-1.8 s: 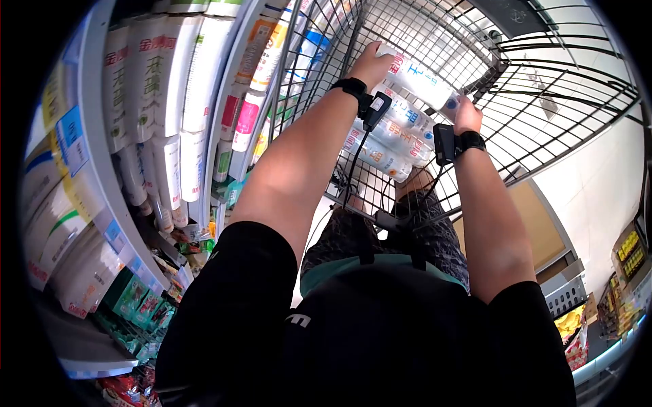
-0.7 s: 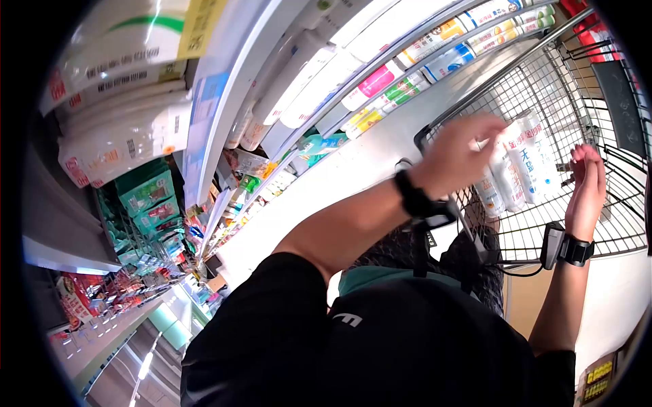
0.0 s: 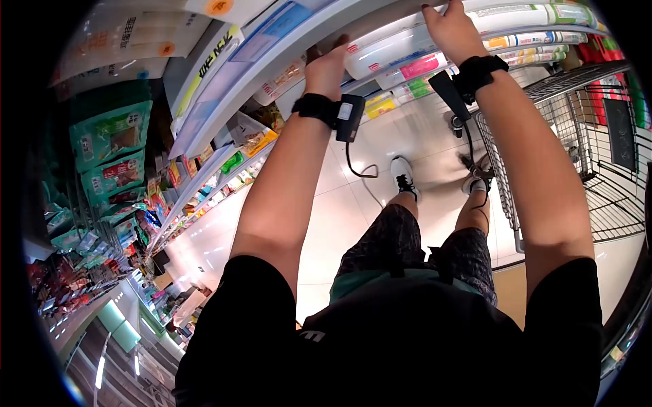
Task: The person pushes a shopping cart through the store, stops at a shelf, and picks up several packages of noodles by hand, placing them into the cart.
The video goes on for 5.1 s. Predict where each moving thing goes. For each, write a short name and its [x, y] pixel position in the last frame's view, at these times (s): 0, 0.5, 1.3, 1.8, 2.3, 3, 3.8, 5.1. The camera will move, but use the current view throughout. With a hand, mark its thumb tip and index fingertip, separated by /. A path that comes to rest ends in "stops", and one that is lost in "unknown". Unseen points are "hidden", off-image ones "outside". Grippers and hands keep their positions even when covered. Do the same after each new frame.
white noodle pack with blue lettering: [389, 48] [382, 47] [580, 155] [587, 158] [568, 140] [561, 152] [569, 159] [569, 159]
white noodle pack with blue lettering: hidden hidden [404, 43] [404, 43] [404, 43] [404, 43] [404, 43] [376, 55]
left hand: [346, 34]/[339, 36] [317, 66]/[308, 60] [575, 121]/[563, 79] [598, 125]/[579, 106] [576, 125]/[569, 114] [562, 134]/[561, 121] [531, 96]/[536, 77] [352, 80]/[325, 66]
right hand: [428, 9]/[451, 2] [464, 21]/[458, 27] [630, 197]/[624, 173] [615, 190]/[613, 187] [594, 167]/[591, 174] [578, 165]/[577, 171] [622, 135]/[620, 122] [411, 35]/[434, 15]

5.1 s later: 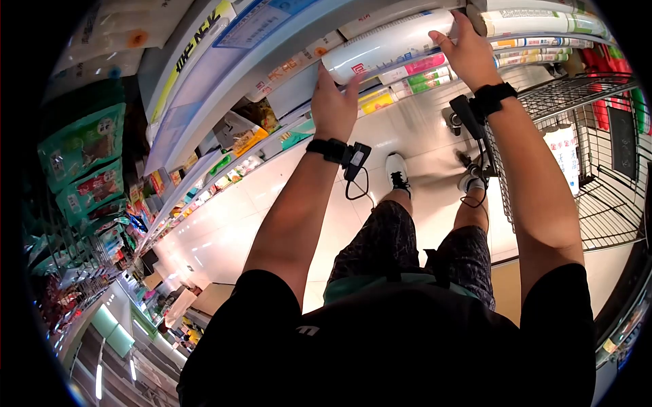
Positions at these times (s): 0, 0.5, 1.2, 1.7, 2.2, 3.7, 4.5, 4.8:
white noodle pack with blue lettering: [388, 48] [396, 48] [598, 154] [601, 149] [576, 148] [579, 155] stops
left hand: [360, 75]/[329, 58] [353, 67]/[345, 63] [596, 154]/[590, 102] [610, 137]/[605, 120] [580, 136]/[575, 121] [580, 150]/[583, 137] outside [339, 2]/outside
right hand: [431, 29]/[456, 10] [444, 23]/[461, 19] [624, 182]/[613, 178] [607, 167]/[599, 173] [583, 164]/[581, 176] [626, 169]/[617, 163] [456, 7]/outside outside

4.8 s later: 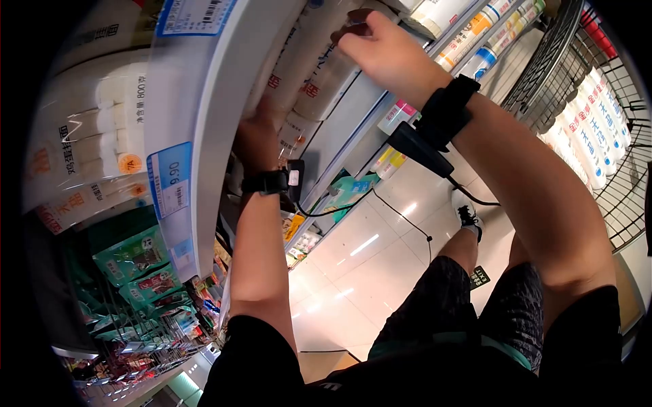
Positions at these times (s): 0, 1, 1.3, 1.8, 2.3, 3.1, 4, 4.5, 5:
white noodle pack with blue lettering: [301, 56] [309, 117] [506, 153] hidden [625, 84] [613, 93] stops
left hand: [277, 96]/[235, 87] [310, 171]/[255, 161] [420, 242]/[329, 188] unknown
right hand: [337, 39]/[349, 27] [324, 60]/[331, 33] [596, 157]/[600, 77] unknown

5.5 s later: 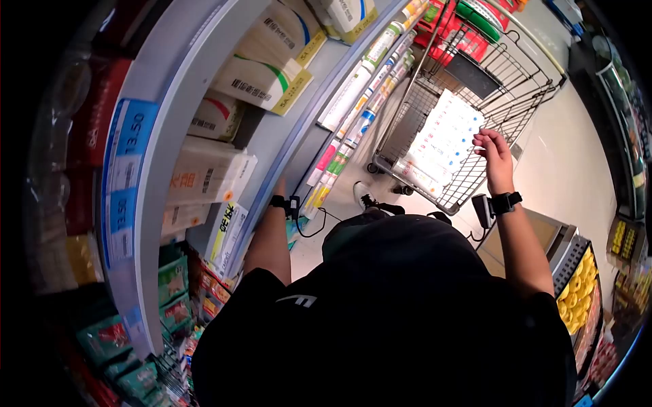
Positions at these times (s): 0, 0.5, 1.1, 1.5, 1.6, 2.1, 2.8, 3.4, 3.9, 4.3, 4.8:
white noodle pack with blue lettering: hidden hidden hidden [298, 181] [320, 184] [439, 137] [460, 106] [463, 106] stops
left hand: [282, 165]/[270, 165] [284, 157]/[271, 157] [282, 167]/[265, 167] [302, 204]/[278, 195] [316, 210]/[296, 196] [414, 141]/[419, 114] [451, 91]/[444, 87] [457, 94]/[446, 88] [466, 98]/[454, 92] [393, 124]/[391, 115] [278, 181]/[269, 185]
right hand: [486, 135]/[480, 129] [516, 161]/[512, 156] [505, 146]/[499, 143] [478, 143]/[472, 140] [456, 146]/[450, 142] [478, 135]/[468, 131] [484, 110]/[477, 121] [481, 114]/[482, 125] [482, 117]/[477, 119] [428, 91]/[414, 93] [303, 137]/[306, 123]

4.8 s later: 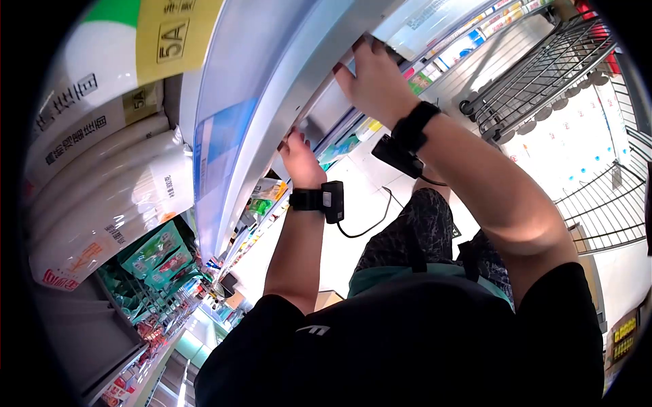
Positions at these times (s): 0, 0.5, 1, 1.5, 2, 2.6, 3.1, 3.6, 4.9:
white noodle pack with blue lettering: [324, 94] [327, 100] [328, 90] [323, 105] [326, 113] [310, 138] [506, 157] [610, 133] [590, 133]
left hand: [294, 127]/[284, 123] [316, 128]/[304, 124] [312, 114]/[308, 109] [303, 126]/[304, 121] [297, 124]/[290, 119] [284, 168]/[272, 163] [455, 179]/[437, 142] [624, 123]/[618, 98] [556, 201]/[564, 179]
right hand: [339, 64]/[352, 34] [344, 77]/[363, 42] [337, 65]/[350, 44] [330, 69]/[338, 53] [324, 64]/[316, 47] [311, 94]/[335, 75] [603, 190]/[605, 162] [636, 180]/[628, 177] [632, 186]/[624, 161]

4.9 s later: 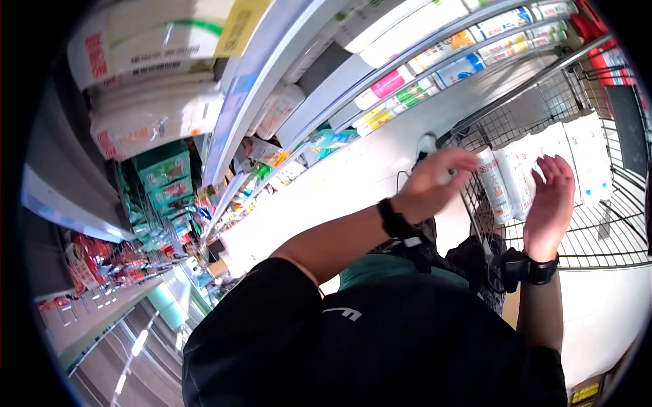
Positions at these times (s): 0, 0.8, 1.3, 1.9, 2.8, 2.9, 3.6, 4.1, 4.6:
white noodle pack with orange lettering: [263, 110] [257, 124] [271, 131] [387, 189] [535, 176] [534, 175] [521, 170] stops
white noodle pack with orange lettering: [280, 112] [280, 112] [280, 112] [280, 112] [280, 112] [280, 112] [280, 112] [288, 116] [295, 114]
left hand: [461, 172]/[471, 155] [247, 119]/[249, 116] [251, 140]/[254, 135] [352, 167]/[339, 146] [525, 158]/[525, 137] [524, 157]/[525, 137] [430, 167]/[435, 146] [265, 134]/[256, 130] [269, 127]/[267, 124]
right hand: [561, 173]/[554, 152] [263, 103]/[270, 83] [272, 119]/[283, 102] [465, 208]/[483, 185] [546, 200]/[540, 212] [544, 203]/[542, 211] [475, 169]/[475, 154] [277, 106]/[290, 90] [280, 97]/[297, 91]

